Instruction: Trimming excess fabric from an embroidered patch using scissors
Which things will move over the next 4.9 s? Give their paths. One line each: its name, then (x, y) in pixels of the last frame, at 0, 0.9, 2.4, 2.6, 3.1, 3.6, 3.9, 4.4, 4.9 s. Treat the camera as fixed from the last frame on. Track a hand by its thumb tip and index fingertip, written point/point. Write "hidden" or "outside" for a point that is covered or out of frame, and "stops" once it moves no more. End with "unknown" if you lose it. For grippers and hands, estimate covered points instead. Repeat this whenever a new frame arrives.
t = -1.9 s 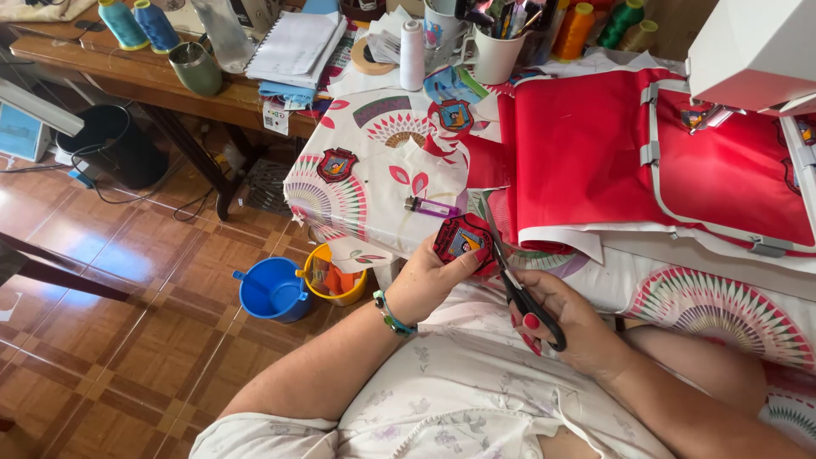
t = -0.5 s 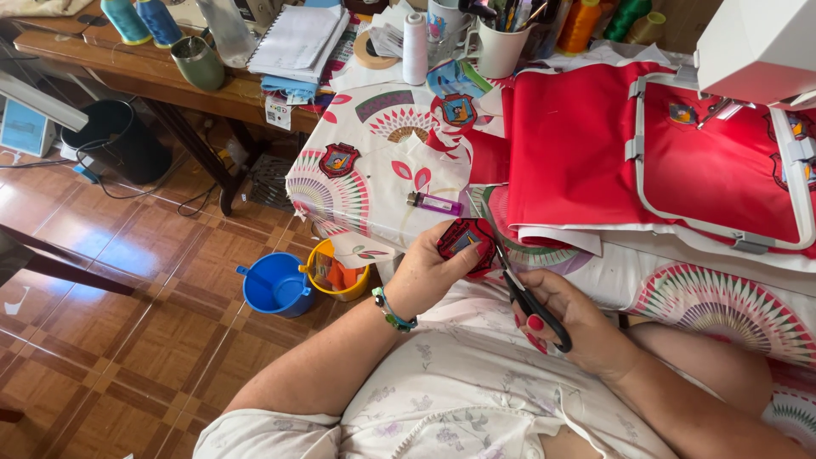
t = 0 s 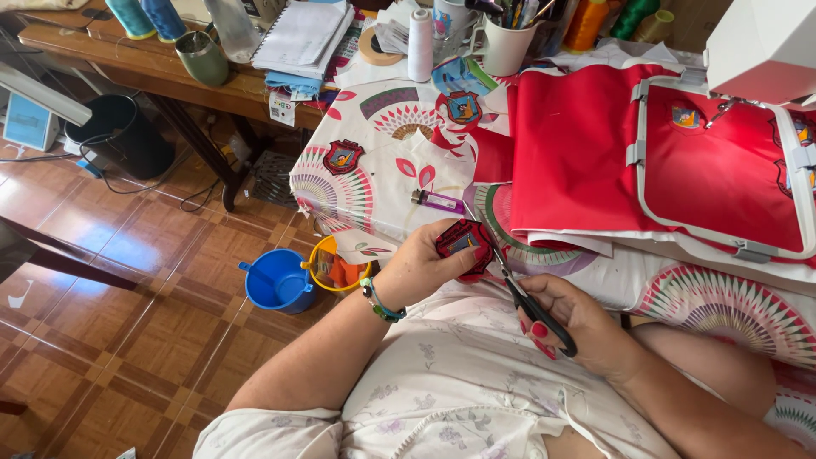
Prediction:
red embroidered shield patch: (465, 247) (463, 253) (474, 258) (474, 258) (480, 262) (483, 265) (488, 266) (492, 265) (494, 262)
right hand: (532, 327)/(517, 286) (533, 335)/(517, 292) (536, 328)/(514, 285) (534, 327)/(515, 283) (533, 324)/(515, 287) (534, 323)/(516, 287) (531, 322)/(515, 285) (521, 312)/(504, 281) (513, 304)/(501, 278)

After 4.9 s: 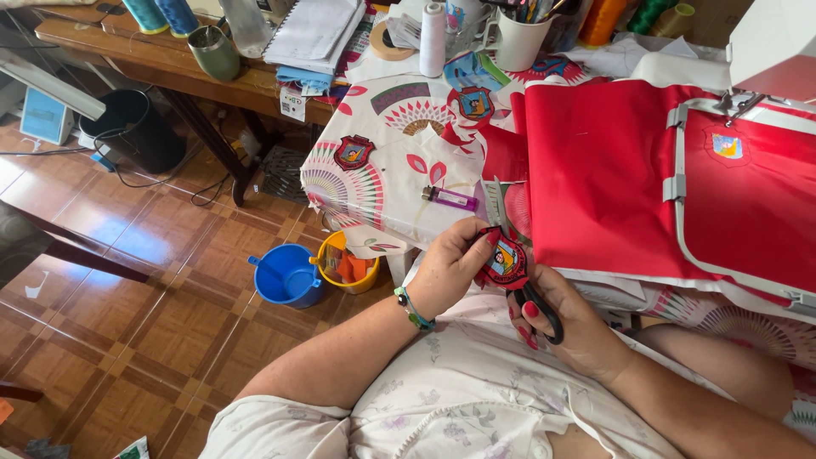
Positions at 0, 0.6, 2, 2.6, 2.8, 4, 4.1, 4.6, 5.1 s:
black-handled scissors: (520, 283) (520, 283) (515, 270) (520, 266) (543, 261) (541, 277) (538, 282) (529, 290) (528, 291)
red embroidered shield patch: (502, 260) (507, 258) (502, 246) (490, 302) (510, 287) (486, 229) (486, 229) (488, 232) (489, 236)
left hand: (493, 234)/(498, 241) (494, 233)/(499, 241) (491, 224)/(498, 233) (509, 285)/(514, 274) (522, 301)/(517, 262) (490, 241)/(484, 238) (488, 237)/(482, 236) (491, 241)/(487, 246) (490, 246)/(486, 252)
right hand: (522, 303)/(509, 277) (521, 297)/(510, 277) (512, 289)/(509, 277) (511, 317)/(517, 257) (526, 303)/(537, 257) (549, 324)/(540, 281) (551, 330)/(539, 287) (542, 334)/(529, 291) (540, 337)/(524, 292)

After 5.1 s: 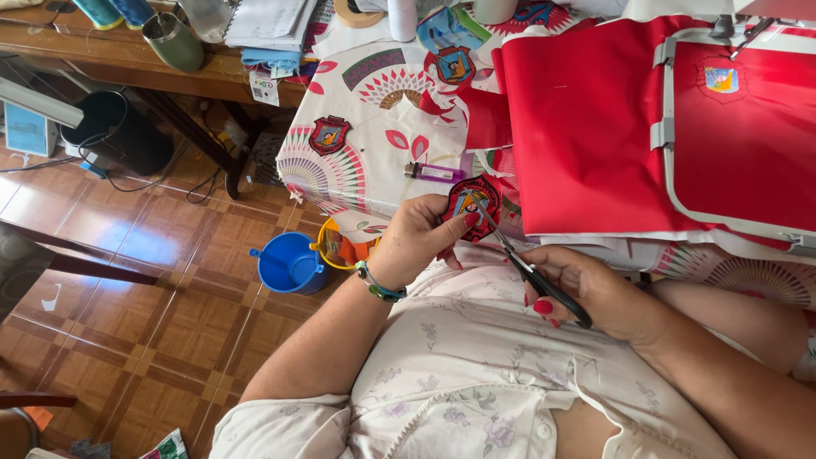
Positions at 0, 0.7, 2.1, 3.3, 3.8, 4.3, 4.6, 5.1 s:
left hand: (474, 218)/(470, 224) (472, 230)/(468, 229) (479, 239)/(476, 236) (489, 229)/(482, 230) (491, 229)/(485, 230) (492, 224)/(487, 228) (486, 211)/(482, 210) (492, 219)/(489, 215)

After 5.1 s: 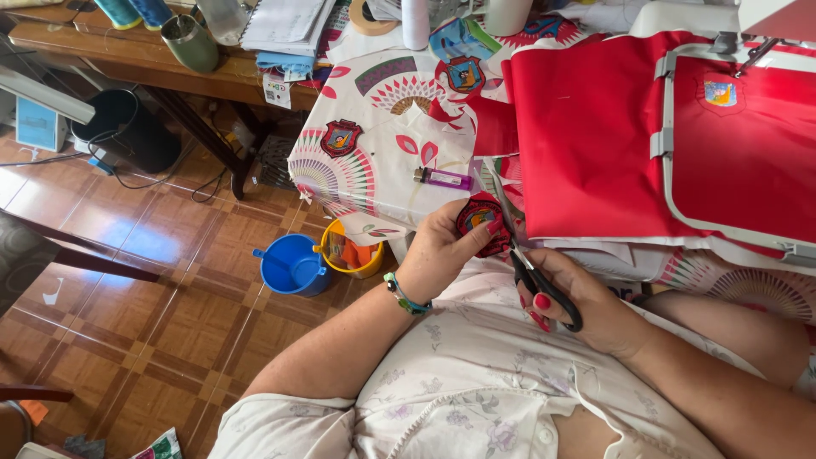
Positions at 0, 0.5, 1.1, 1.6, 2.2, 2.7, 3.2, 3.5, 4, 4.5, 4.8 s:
black-handled scissors: (518, 254) (518, 255) (521, 257) (522, 255) (521, 256) (519, 257) (520, 259) (519, 259) (519, 261) (520, 270) (520, 272)
red embroidered shield patch: (483, 226) (486, 227) (487, 229) (489, 232) (485, 235) (480, 242) (483, 249) (482, 250) (483, 251) (473, 255) (467, 255)
left hand: (501, 223)/(498, 220) (498, 220)/(495, 213) (497, 225)/(493, 219) (504, 228)/(501, 223) (501, 237)/(499, 226) (484, 226)/(489, 225) (492, 234)/(497, 235) (491, 237)/(496, 236) (491, 237)/(497, 238) (488, 245)/(491, 245) (482, 246)/(483, 250)
right hand: (534, 299)/(513, 264) (529, 299)/(514, 265) (528, 300)/(517, 261) (530, 299)/(520, 259) (532, 306)/(526, 259) (533, 309)/(524, 263) (535, 312)/(525, 262) (535, 311)/(525, 263) (538, 312)/(522, 267) (538, 317)/(526, 269) (537, 320)/(525, 274)

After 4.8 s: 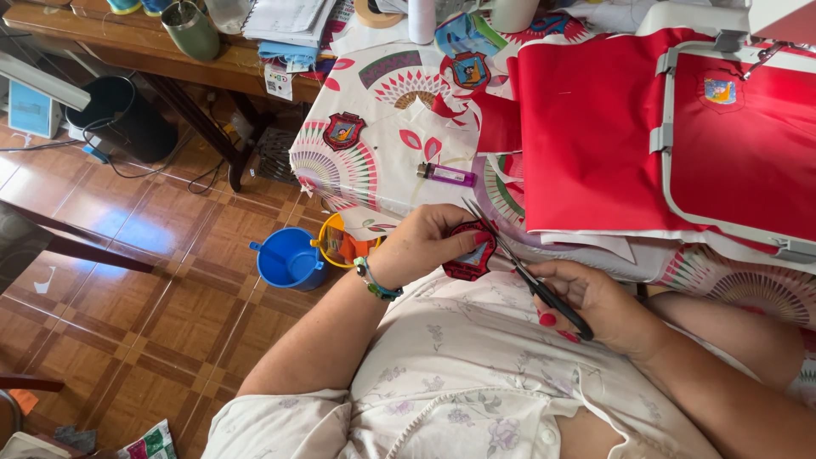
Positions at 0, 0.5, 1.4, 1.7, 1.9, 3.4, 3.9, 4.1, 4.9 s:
black-handled scissors: (522, 270) (521, 264) (522, 263) (522, 260) (521, 259) (520, 243) (520, 243) (520, 243) (534, 240)
red embroidered shield patch: (471, 251) (478, 252) (483, 253) (483, 252) (487, 253) (489, 235) (490, 235) (490, 234) (482, 214)
left hand: (486, 243)/(487, 247) (497, 248)/(499, 250) (494, 243)/(499, 245) (494, 237)/(501, 241) (495, 240)/(503, 242) (506, 215)/(511, 219) (505, 213)/(511, 216) (505, 213)/(510, 217) (480, 205)/(474, 197)
right hand: (538, 318)/(526, 272) (539, 314)/(525, 266) (543, 310)/(524, 267) (541, 307)/(526, 264) (538, 307)/(521, 267) (519, 282)/(517, 244) (522, 285)/(519, 247) (520, 283)/(518, 242) (538, 281)/(528, 252)

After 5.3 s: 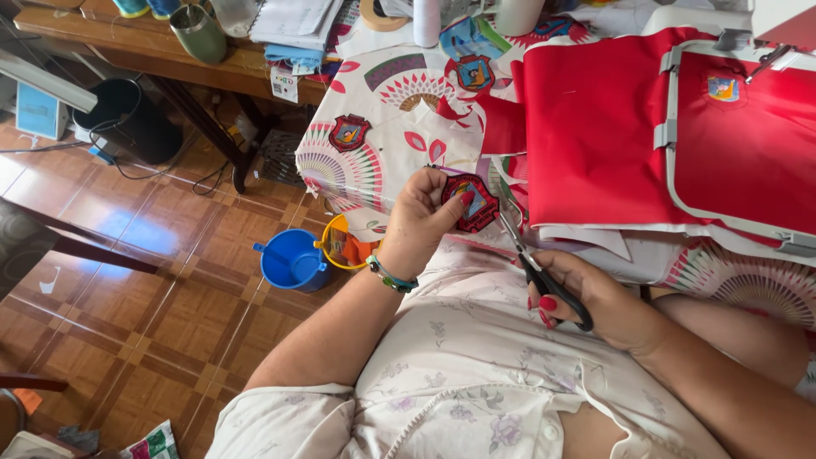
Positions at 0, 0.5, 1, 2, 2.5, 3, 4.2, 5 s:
red embroidered shield patch: (469, 203) (484, 221) (472, 202) (483, 213) (486, 215) (488, 215) (487, 220) (485, 227)
left hand: (460, 195)/(450, 191) (487, 222)/(482, 223) (473, 214)/(469, 211) (489, 218)/(487, 214) (490, 225)/(486, 220) (487, 226)/(485, 222) (497, 230)/(490, 220) (498, 230)/(494, 223)

